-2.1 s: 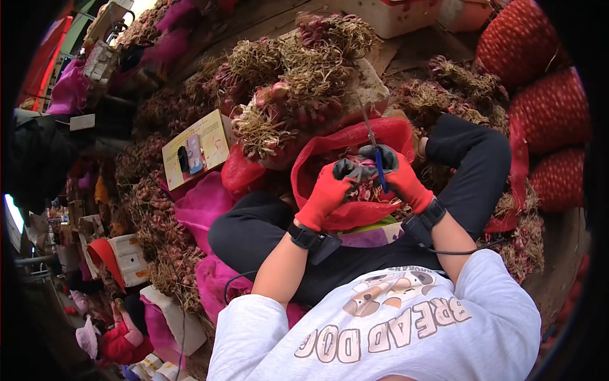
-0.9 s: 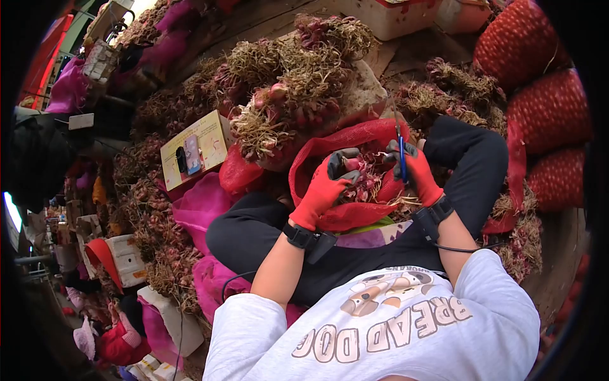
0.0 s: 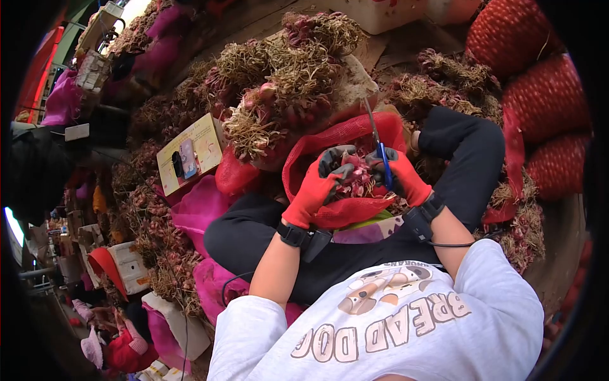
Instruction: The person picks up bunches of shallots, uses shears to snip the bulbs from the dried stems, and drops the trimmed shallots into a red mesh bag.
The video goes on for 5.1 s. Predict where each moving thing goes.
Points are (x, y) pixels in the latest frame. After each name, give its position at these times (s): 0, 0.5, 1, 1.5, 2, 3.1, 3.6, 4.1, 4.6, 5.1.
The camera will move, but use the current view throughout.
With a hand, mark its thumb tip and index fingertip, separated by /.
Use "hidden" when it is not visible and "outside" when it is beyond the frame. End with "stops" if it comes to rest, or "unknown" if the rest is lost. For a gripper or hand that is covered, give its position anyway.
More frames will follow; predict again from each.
blue-handled scissors: (379, 143) (366, 146) (375, 139) (350, 153) (357, 145) (360, 144) (354, 165) (356, 165) (365, 144) (327, 149)
small pink shallot cluster: (348, 162) (347, 163) (342, 158) (339, 162) (339, 169) (337, 155) (306, 140) (311, 141) (324, 141) (326, 162)
left hand: (343, 172)/(348, 151) (348, 174)/(354, 155) (337, 152)/(343, 141) (340, 162)/(344, 159) (328, 153)/(341, 162) (321, 149)/(333, 144) (293, 142)/(299, 132) (299, 142)/(303, 132) (313, 145)/(318, 138) (325, 157)/(331, 156)
right hand: (374, 165)/(371, 158) (361, 163)/(361, 154) (370, 152)/(363, 147) (357, 171)/(355, 154) (350, 168)/(350, 153) (353, 163)/(356, 152) (355, 182)/(364, 174) (357, 182)/(371, 175) (360, 165)/(363, 151) (341, 164)/(341, 150)

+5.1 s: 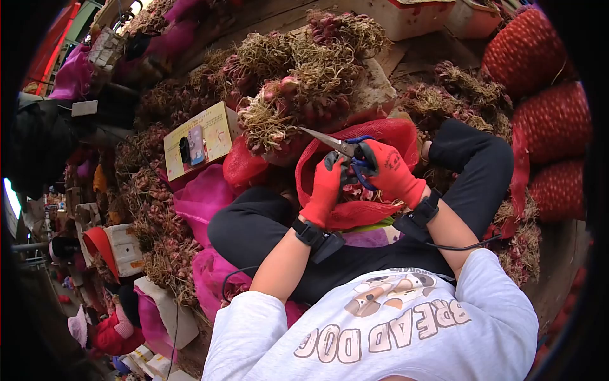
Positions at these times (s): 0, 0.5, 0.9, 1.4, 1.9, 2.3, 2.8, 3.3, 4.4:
blue-handled scissors: (346, 150) (380, 122) (367, 131) (377, 139) (395, 139) (406, 149) (383, 181) (390, 177) (395, 160)
small pink shallot cluster: (343, 162) (355, 160) (358, 160) (361, 162) (352, 156) (336, 158) (327, 161) (332, 173) hidden
left hand: (342, 157)/(348, 157) (348, 165)/(353, 152) (356, 168)/(361, 153) (362, 179)/(365, 157) (354, 170)/(360, 147) (318, 147)/(331, 142) (314, 149)/(325, 141) (333, 164)/(343, 169) (204, 305)/(211, 305)
right hand: (359, 166)/(360, 152) (376, 143)/(376, 131) (366, 155)/(368, 144) (374, 158)/(375, 151) (388, 158)/(388, 145) (407, 165)/(410, 155) (393, 197)/(396, 185) (408, 188)/(412, 173) (395, 172)/(392, 169)

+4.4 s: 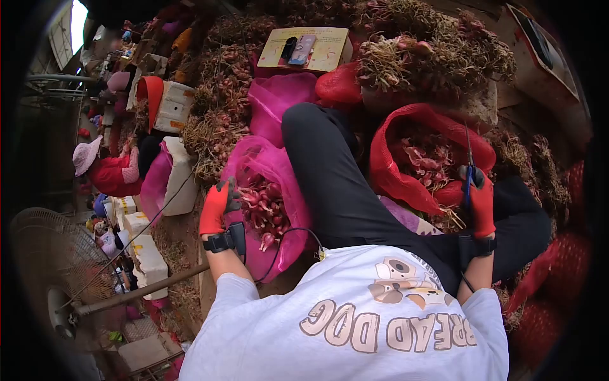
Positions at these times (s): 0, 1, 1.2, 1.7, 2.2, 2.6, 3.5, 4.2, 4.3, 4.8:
blue-handled scissors: (470, 167) (465, 158) (454, 113) (452, 108) (464, 149) (476, 164) stops
shallot cluster with dried stem: hidden hidden (423, 55) (402, 31) (441, 114) (454, 162) (444, 165) stops
left hand: (229, 178)/(233, 184) (419, 69)/(420, 41) (423, 65)/(425, 41) (393, 22)/(405, 32) (444, 100)/(438, 112) (451, 153)/(456, 158) (435, 181)/(443, 164) (450, 156)/(457, 160) (446, 164)/(452, 161) (445, 169)/(452, 156)
right hand: (464, 176)/(463, 173) (457, 168)/(459, 166) (451, 123)/(445, 123) (451, 107)/(436, 120) (461, 161)/(454, 164) (459, 176)/(461, 168) (459, 171)/(455, 162) (458, 165)/(460, 155) (455, 166)/(458, 157) (460, 170)/(456, 164)

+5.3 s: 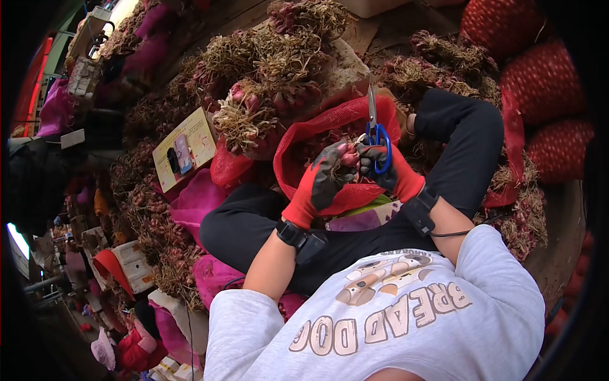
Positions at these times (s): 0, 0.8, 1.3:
blue-handled scissors: (373, 129) (371, 104) (326, 96)
shallot cluster with dried stem: (349, 155) (316, 142) (312, 127)
left hand: (346, 169)/(348, 147) (301, 138)/(319, 135) (309, 123)/(323, 112)
right hand: (367, 147)/(362, 142) (360, 131)/(354, 124) (323, 121)/(321, 113)

